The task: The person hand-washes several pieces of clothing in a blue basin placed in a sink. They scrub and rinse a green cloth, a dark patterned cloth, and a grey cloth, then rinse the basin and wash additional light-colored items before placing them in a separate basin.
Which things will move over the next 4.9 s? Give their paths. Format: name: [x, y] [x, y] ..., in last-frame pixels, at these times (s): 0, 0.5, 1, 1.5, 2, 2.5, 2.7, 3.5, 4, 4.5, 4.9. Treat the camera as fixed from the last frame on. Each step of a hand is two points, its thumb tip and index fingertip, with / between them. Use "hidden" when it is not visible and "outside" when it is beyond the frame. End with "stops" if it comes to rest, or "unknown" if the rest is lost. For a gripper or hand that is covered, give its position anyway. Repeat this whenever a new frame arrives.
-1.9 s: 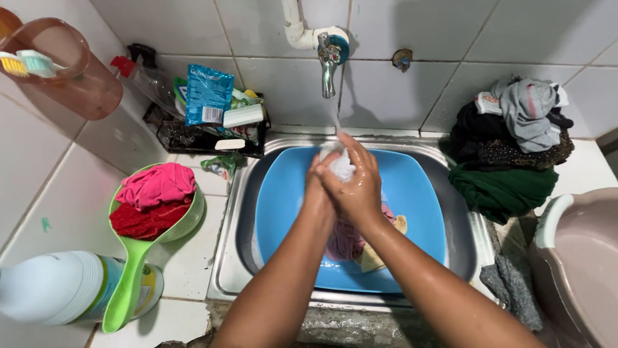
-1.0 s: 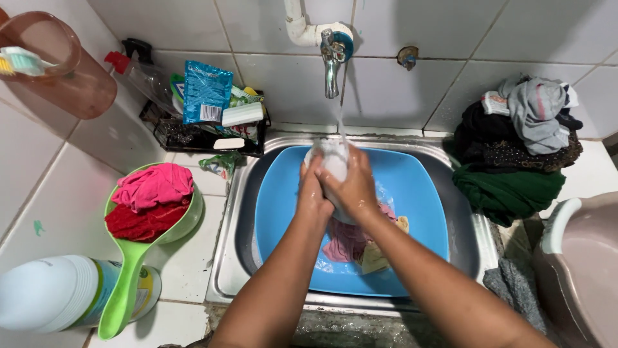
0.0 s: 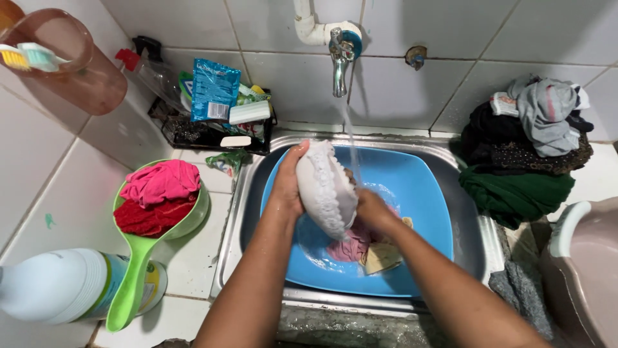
white bra: [326, 189] [341, 176] [336, 170] [340, 179] [337, 190] [332, 166] [357, 179] [336, 201] [340, 200] [347, 208] [354, 188]
brown underwear: [313, 186] [313, 186] [313, 186] [313, 186] [317, 213] [321, 238] [322, 246] stops
peach-orange garment: hidden hidden hidden hidden hidden [335, 264] [347, 251] stops
light pink garment: [349, 246] [349, 246] [349, 246] [349, 246] [349, 246] [340, 278] [356, 274] stops
left hand: [303, 142]/[327, 149] [328, 151]/[348, 156] [344, 162]/[348, 166] [327, 155]/[350, 161] [321, 160]/[326, 165] [313, 136]/[316, 142] [362, 175]/[343, 171] [329, 214]/[315, 199] [333, 222]/[318, 206] [334, 196]/[318, 193] [329, 199]/[311, 175]
right hand: [345, 205]/[346, 190] [337, 180]/[344, 154] [348, 167]/[356, 174] [338, 168]/[354, 148] [349, 157]/[345, 164] [316, 253]/[313, 245] [351, 227]/[345, 230] [338, 211]/[348, 190] [349, 218]/[345, 199] [358, 202]/[354, 203] [384, 177]/[388, 158]

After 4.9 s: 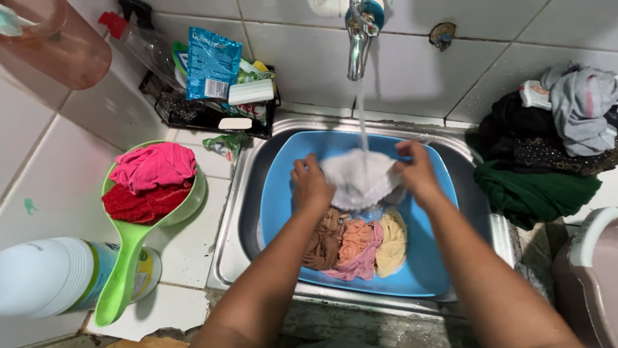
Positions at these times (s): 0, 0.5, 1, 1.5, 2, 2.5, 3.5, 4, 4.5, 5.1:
white bra: [361, 178] [340, 187] [360, 196] [364, 185] [384, 206] [357, 199] [353, 205] [379, 187] [363, 210] [497, 220]
left hand: [333, 188]/[315, 162] [341, 227]/[334, 199] [349, 173]/[332, 161] [334, 147]/[351, 154] [393, 197]/[381, 194] [342, 174]/[349, 163] [338, 177]/[346, 176] [374, 178]/[363, 182] [351, 180]/[348, 190] [452, 163]/[448, 159]
right hand: [394, 168]/[399, 147] [335, 210]/[360, 178] [372, 193]/[370, 180] [382, 179]/[376, 166] [391, 167]/[362, 171] [366, 173]/[354, 169] [362, 176]/[364, 183] [395, 151]/[371, 159] [359, 177]/[362, 185] [475, 206]/[494, 182]

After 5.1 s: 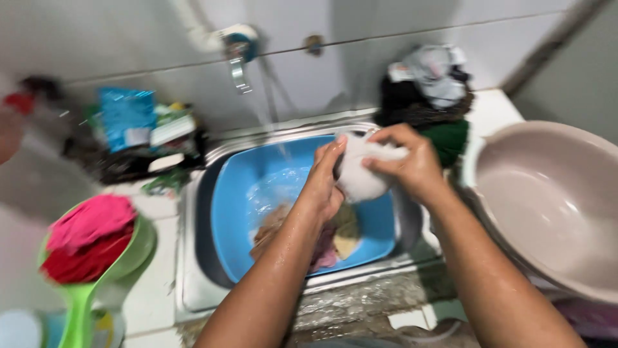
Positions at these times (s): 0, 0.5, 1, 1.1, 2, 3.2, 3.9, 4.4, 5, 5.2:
white bra: [365, 167] [545, 159] [520, 195] stops
brown underwear: [270, 230] [270, 230] [270, 230] [270, 230] [286, 218] [289, 196] [296, 188] [290, 199] [293, 201] [293, 190]
left hand: [338, 138]/[343, 137] [560, 151]/[539, 114] [450, 142]/[454, 137] [404, 141]/[409, 138] [262, 188]/[268, 188] [288, 217]/[281, 196] [255, 182]/[249, 181] [280, 202]/[257, 183] [284, 176]/[277, 168] [274, 171]/[287, 176]
right hand: [366, 165]/[373, 143] [612, 145]/outside [467, 153]/[469, 142] [415, 161]/[416, 146] [297, 231]/[287, 215] [315, 189]/[311, 190] [321, 141]/[331, 133] [299, 200]/[301, 173] [287, 198]/[281, 180] [287, 177]/[292, 174]

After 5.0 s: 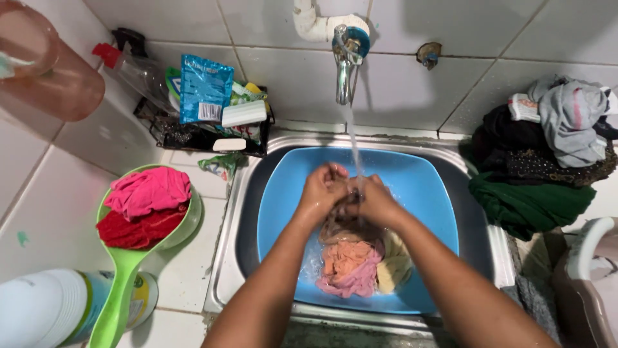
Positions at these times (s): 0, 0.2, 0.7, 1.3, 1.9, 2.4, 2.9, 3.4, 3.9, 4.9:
brown underwear: [346, 213] [352, 205] [358, 194] [335, 200] [361, 181] [340, 198] [357, 188] [331, 242] [414, 260] outside
left hand: [348, 188]/[342, 177] [342, 182]/[352, 189] [312, 174]/[302, 180] [347, 222]/[335, 199] [354, 205]/[349, 176] [393, 227]/[393, 204] [341, 178]/[333, 180] [368, 199]/[364, 206] [359, 253]/[363, 241] outside
right hand: [346, 213]/[343, 191] [359, 196]/[364, 194] [405, 160]/[405, 165] [353, 222]/[351, 206] [391, 173]/[388, 162] [358, 183]/[348, 191] [379, 164]/[383, 159] [309, 233]/[323, 236] [307, 287]/[309, 281] outside

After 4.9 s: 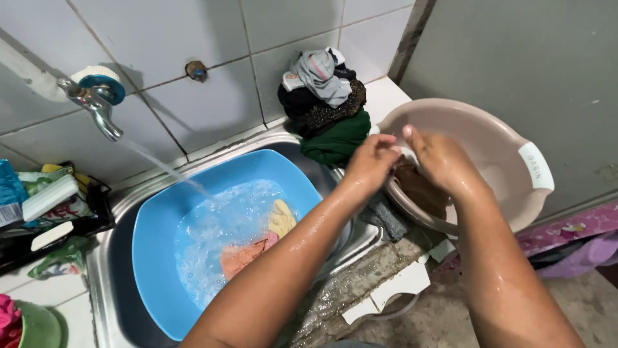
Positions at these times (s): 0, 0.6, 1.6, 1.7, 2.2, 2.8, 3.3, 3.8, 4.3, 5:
peach-orange garment: [243, 256] [246, 255] [194, 230] [189, 232] [165, 223] [177, 231] [199, 245] [94, 222] [70, 246] [53, 247]
light pink garment: [270, 238] [270, 238] [270, 238] [270, 238] [270, 238] [270, 238] [270, 238] [188, 255] [151, 251] [230, 237]
left hand: [398, 148]/[397, 142] [257, 280]/[241, 269] [237, 271]/[221, 240] [233, 273]/[221, 249] [190, 231]/[207, 232] [206, 225]/[217, 224] [228, 263]/[216, 236] [173, 226]/[195, 213] [180, 216]/[191, 216] [220, 270]/[223, 244]
right hand: [406, 130]/[413, 145] [270, 263]/[254, 248] [235, 251]/[220, 229] [242, 254]/[223, 238] [162, 211]/[168, 210] [192, 223]/[188, 218] [249, 241]/[240, 228] [161, 213]/[147, 205] [163, 251]/[155, 234] [271, 229]/[263, 206]

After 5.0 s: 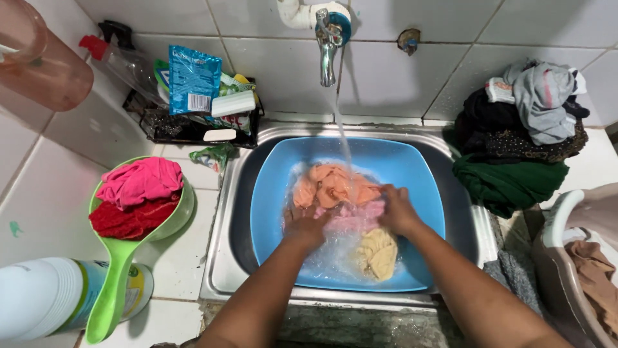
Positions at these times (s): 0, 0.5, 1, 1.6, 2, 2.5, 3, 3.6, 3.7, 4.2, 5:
peach-orange garment: [336, 186] [336, 186] [336, 186] [336, 186] [336, 186] [344, 177] [329, 214] [348, 203] [343, 218] hidden hidden
light pink garment: [353, 217] [345, 224] [316, 200] [316, 200] [316, 200] [300, 195] [366, 196] [357, 196] [350, 214] [363, 221] [390, 236]
pale yellow garment: [377, 253] [377, 253] [360, 213] [338, 238] [340, 224] [341, 220] [342, 175] [347, 176] [345, 189] [363, 202] [360, 247]
left hand: [321, 237]/[332, 214] [333, 220]/[330, 218] [333, 224]/[337, 212] [325, 260]/[334, 220] [341, 245]/[334, 200] [339, 248]/[330, 189] [337, 193]/[323, 156] [333, 174]/[334, 162] [319, 170]/[334, 169] [373, 188]/[367, 177] [361, 205]/[371, 211]
right hand: [376, 224]/[379, 197] [371, 237]/[373, 228] [399, 156]/[404, 146] [362, 249]/[355, 237] [347, 243]/[343, 206] [356, 219]/[346, 203] [375, 190]/[370, 166] [368, 165]/[348, 169] [365, 173]/[353, 170] [361, 159]/[341, 171] [345, 213]/[357, 210]

